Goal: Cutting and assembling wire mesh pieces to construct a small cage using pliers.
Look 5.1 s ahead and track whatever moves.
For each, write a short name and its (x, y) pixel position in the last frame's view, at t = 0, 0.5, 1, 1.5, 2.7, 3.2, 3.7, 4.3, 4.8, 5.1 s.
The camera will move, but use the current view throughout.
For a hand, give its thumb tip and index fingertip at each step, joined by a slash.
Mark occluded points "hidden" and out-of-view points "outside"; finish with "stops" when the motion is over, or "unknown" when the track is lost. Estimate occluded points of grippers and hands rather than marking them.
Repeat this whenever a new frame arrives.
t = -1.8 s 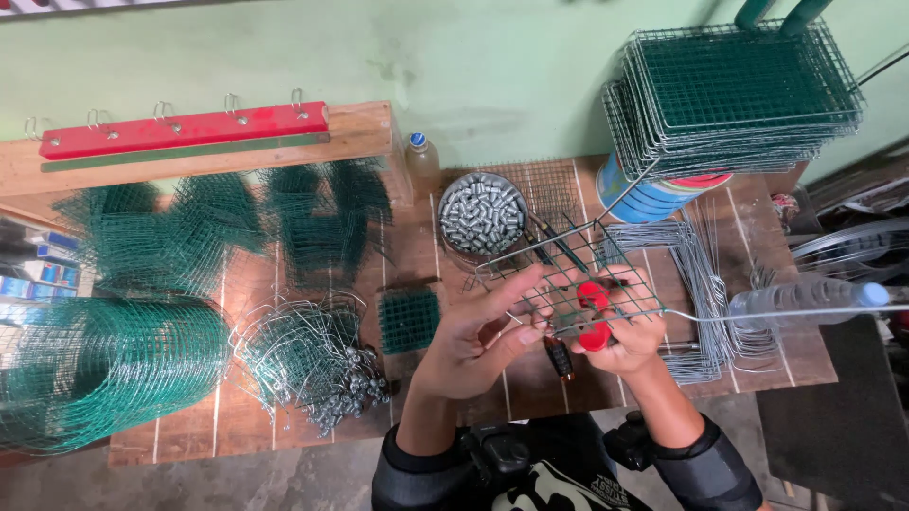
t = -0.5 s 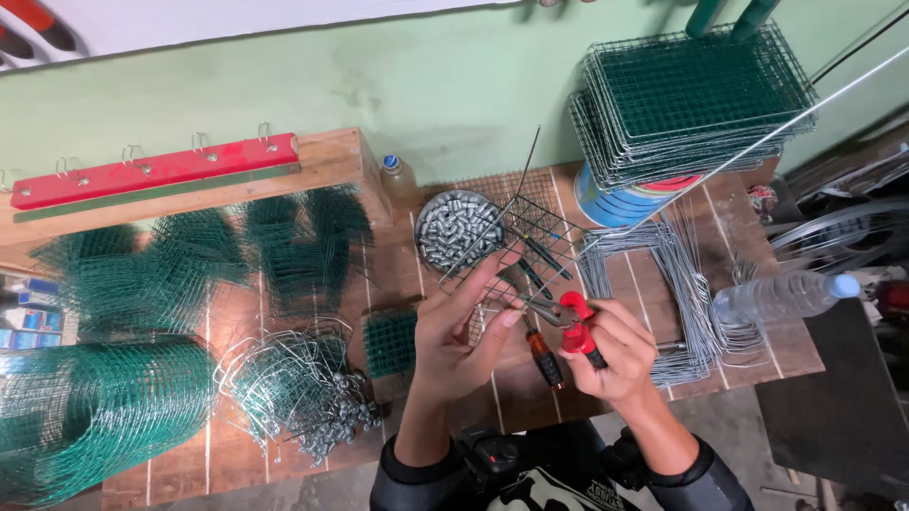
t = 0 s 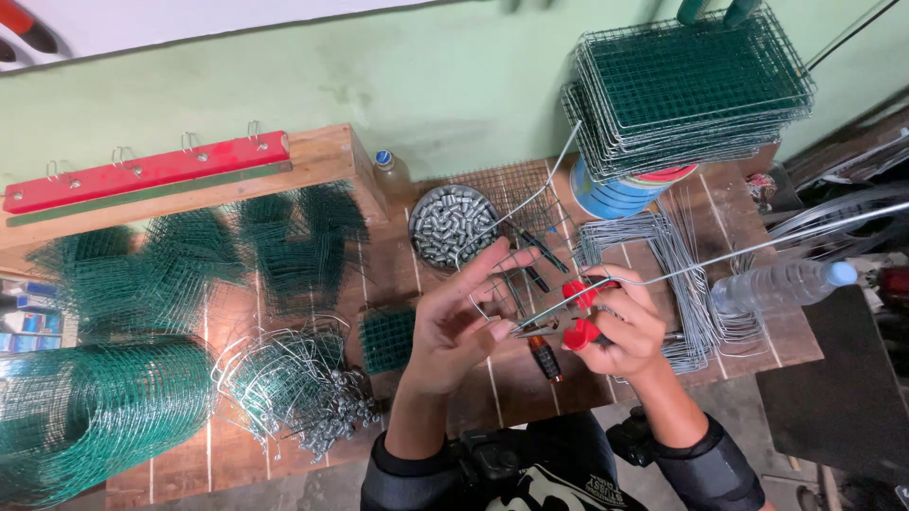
red-handled needle-nose pliers: (574, 314) (579, 322) (584, 328) (578, 317) (581, 282) (599, 200) (647, 183) (678, 187) (701, 155) (647, 164)
bent wire frame with small green mesh piece: (521, 277) (562, 288) (565, 294) (533, 273) (459, 221) (493, 230) (564, 236) (608, 248) (572, 216) (557, 196)
left hand: (505, 328)/(503, 242) (516, 343)/(536, 259) (521, 349)/(544, 263) (524, 329)/(514, 238) (473, 275)/(429, 213) (511, 287)/(427, 209) (533, 267)/(528, 250) (577, 266)/(539, 215) (552, 246)/(451, 208) (544, 239)/(421, 201)
right hand: (558, 330)/(587, 315) (564, 329)/(594, 317) (561, 338)/(588, 317) (559, 334)/(589, 320) (577, 305)/(563, 296) (540, 258)/(578, 273) (599, 236)/(639, 252) (645, 231)/(682, 252) (662, 210)/(681, 224) (602, 224)/(628, 232)

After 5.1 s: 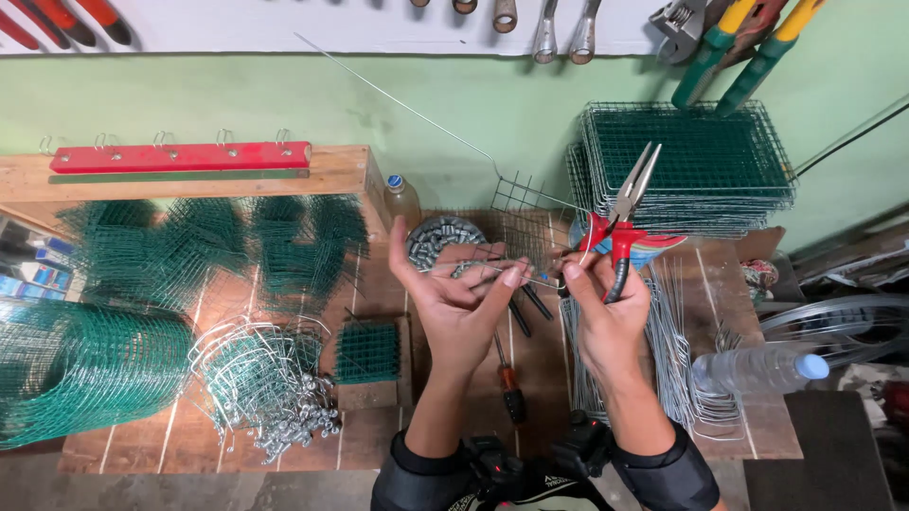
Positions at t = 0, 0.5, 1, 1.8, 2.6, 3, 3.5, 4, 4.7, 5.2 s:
red-handled needle-nose pliers: (616, 224) (610, 221) (557, 296) (563, 297) (577, 317) (564, 310) (578, 305) (578, 303) (566, 311) (562, 323)
bent wire frame with small green mesh piece: (528, 238) (517, 255) (471, 217) (481, 226) (475, 258) (475, 241) (502, 249) (507, 261) (495, 259) (492, 276)
left hand: (509, 274)/(405, 221) (525, 284)/(529, 246) (479, 239)/(455, 192) (495, 249)/(467, 204) (489, 280)/(487, 252) (489, 272)/(467, 231) (510, 283)/(489, 232) (512, 295)/(502, 234) (512, 297)/(485, 239) (512, 309)/(485, 263)
right hand: (570, 272)/(593, 284) (571, 265)/(602, 288) (558, 329)/(540, 315) (566, 327)/(557, 328) (584, 341)/(601, 352) (546, 335)/(559, 328) (548, 314)/(576, 306) (539, 318)/(574, 301) (540, 321)/(557, 318) (542, 331)/(551, 329)

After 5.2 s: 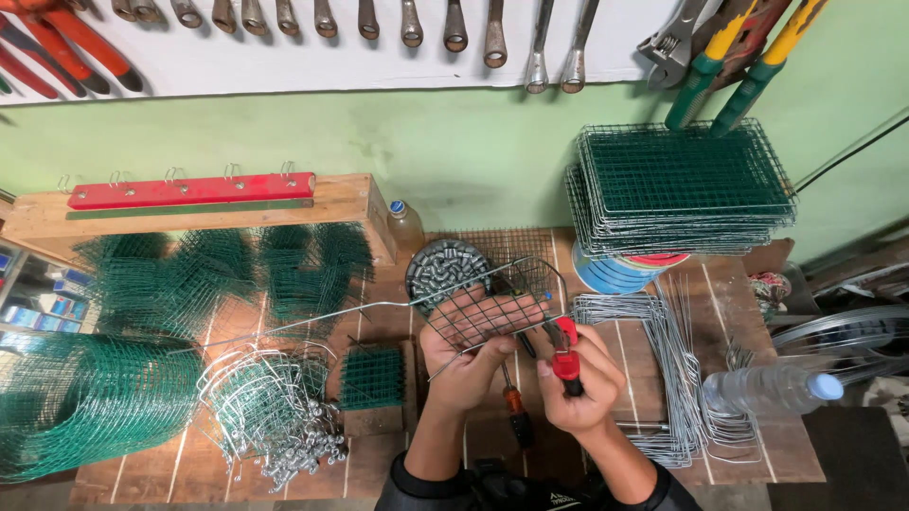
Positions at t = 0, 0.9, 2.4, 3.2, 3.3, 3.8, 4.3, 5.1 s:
red-handled needle-nose pliers: (564, 351) (554, 349) (572, 325) (597, 315) (599, 315) (596, 306) (530, 338) (527, 340)
bent wire frame with small green mesh piece: (491, 304) (492, 313) (493, 278) (504, 275) (506, 273) (498, 274) (479, 244) (479, 247)
left hand: (512, 337)/(484, 291) (509, 326)/(506, 306) (465, 329)/(480, 256) (476, 334)/(470, 275) (478, 330)/(436, 255) (474, 355)/(472, 298) (476, 324)/(461, 275) (479, 325)/(465, 275)
right hand: (544, 359)/(553, 356) (551, 371)/(549, 375) (560, 324)/(574, 325) (593, 316)/(600, 313) (595, 315)/(601, 313) (584, 315)/(597, 315) (532, 366)/(528, 351) (536, 368)/(534, 367)

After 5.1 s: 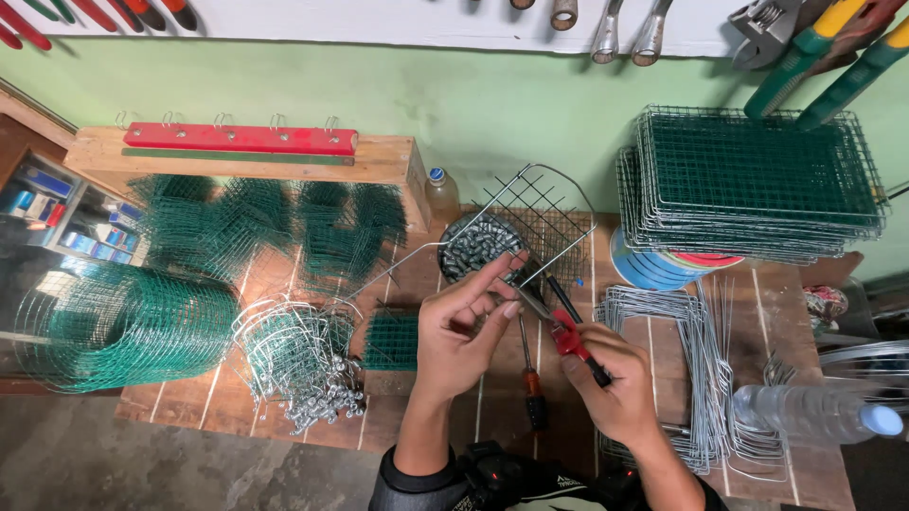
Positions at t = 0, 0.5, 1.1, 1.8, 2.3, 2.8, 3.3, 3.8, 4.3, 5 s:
red-handled needle-nose pliers: (562, 331) (570, 335) (580, 333) (605, 339) (633, 357) (638, 373) (637, 375) (636, 382) (638, 395) (632, 399)
bent wire frame with small green mesh piece: (524, 227) (527, 231) (540, 240) (594, 277) (637, 308) (642, 298) (637, 298) (636, 316) (633, 320) (626, 323)
left hand: (515, 309)/(507, 257) (519, 311)/(512, 257) (526, 318)/(526, 266) (556, 371)/(569, 300) (587, 407)/(609, 331) (594, 399)/(615, 330) (598, 383)/(611, 331) (597, 380)/(617, 339) (602, 389)/(617, 343) (601, 401)/(607, 354)
right hand: (568, 361)/(566, 359) (573, 362)/(578, 362) (581, 361)/(583, 348) (601, 350)/(608, 335) (627, 357)/(629, 345) (634, 376)/(639, 367) (622, 387)/(639, 379) (624, 393)/(637, 383) (622, 402)/(636, 395) (613, 412)/(634, 403)

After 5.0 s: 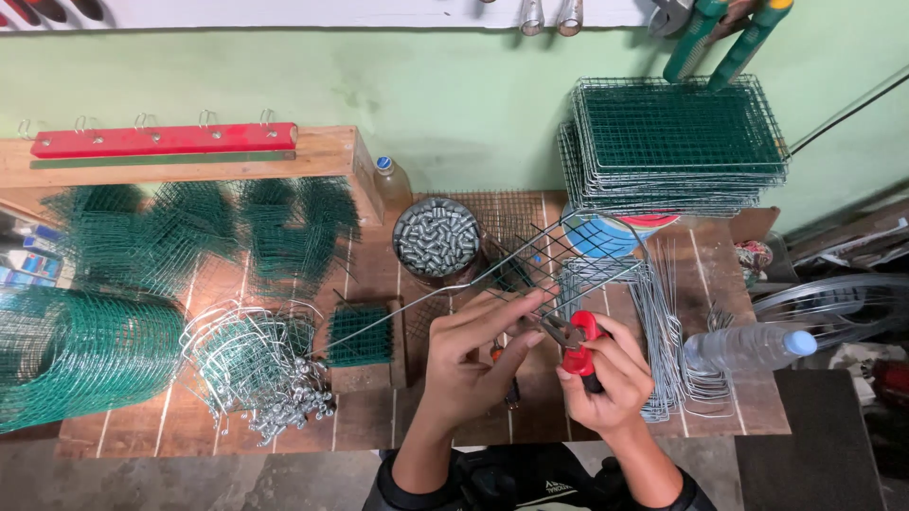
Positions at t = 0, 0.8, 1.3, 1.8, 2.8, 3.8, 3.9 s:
red-handled needle-nose pliers: (574, 342) (574, 348) (580, 356) (577, 359) (574, 344) (595, 346) (598, 348)
bent wire frame with small green mesh piece: (560, 268) (568, 278) (572, 282) (569, 291) (565, 286) (584, 280) (587, 289)
left hand: (541, 338)/(540, 290) (532, 349)/(535, 302) (539, 361)/(542, 311) (533, 356)/(537, 316) (537, 328)/(548, 305) (562, 318)/(578, 299) (571, 319)/(593, 301)
right hand: (558, 356)/(576, 346) (558, 364)/(572, 352) (563, 371)/(578, 360) (558, 381)/(576, 362) (556, 361)/(570, 353) (581, 366)/(589, 360) (587, 367)/(595, 362)

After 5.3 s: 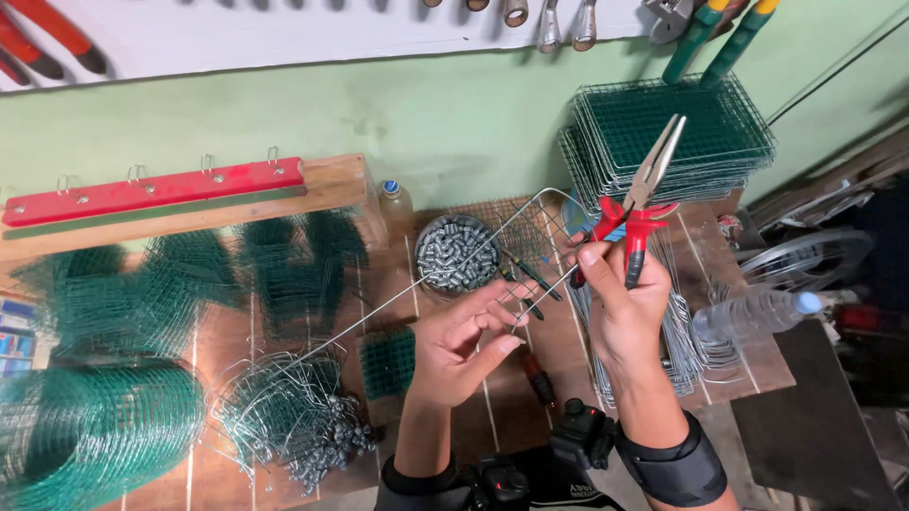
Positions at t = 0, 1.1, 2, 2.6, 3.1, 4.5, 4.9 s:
red-handled needle-nose pliers: (631, 214) (624, 212) (576, 223) (548, 278) (550, 286) (564, 306) (578, 298)
bent wire frame with small green mesh piece: (533, 255) (537, 239) (491, 261) (448, 242) (447, 245) (491, 274) (482, 262)
left hand: (513, 341)/(502, 281) (564, 274)/(542, 241) (523, 278)/(516, 260) (489, 263)/(471, 242) (489, 264)/(473, 244) (486, 277)/(487, 259) (507, 298)/(505, 282)
right hand: (586, 257)/(612, 288) (589, 268)/(622, 280) (532, 262)/(562, 281) (544, 306)/(548, 295) (547, 314)/(547, 300) (562, 329)/(579, 331) (579, 322)/(584, 307)

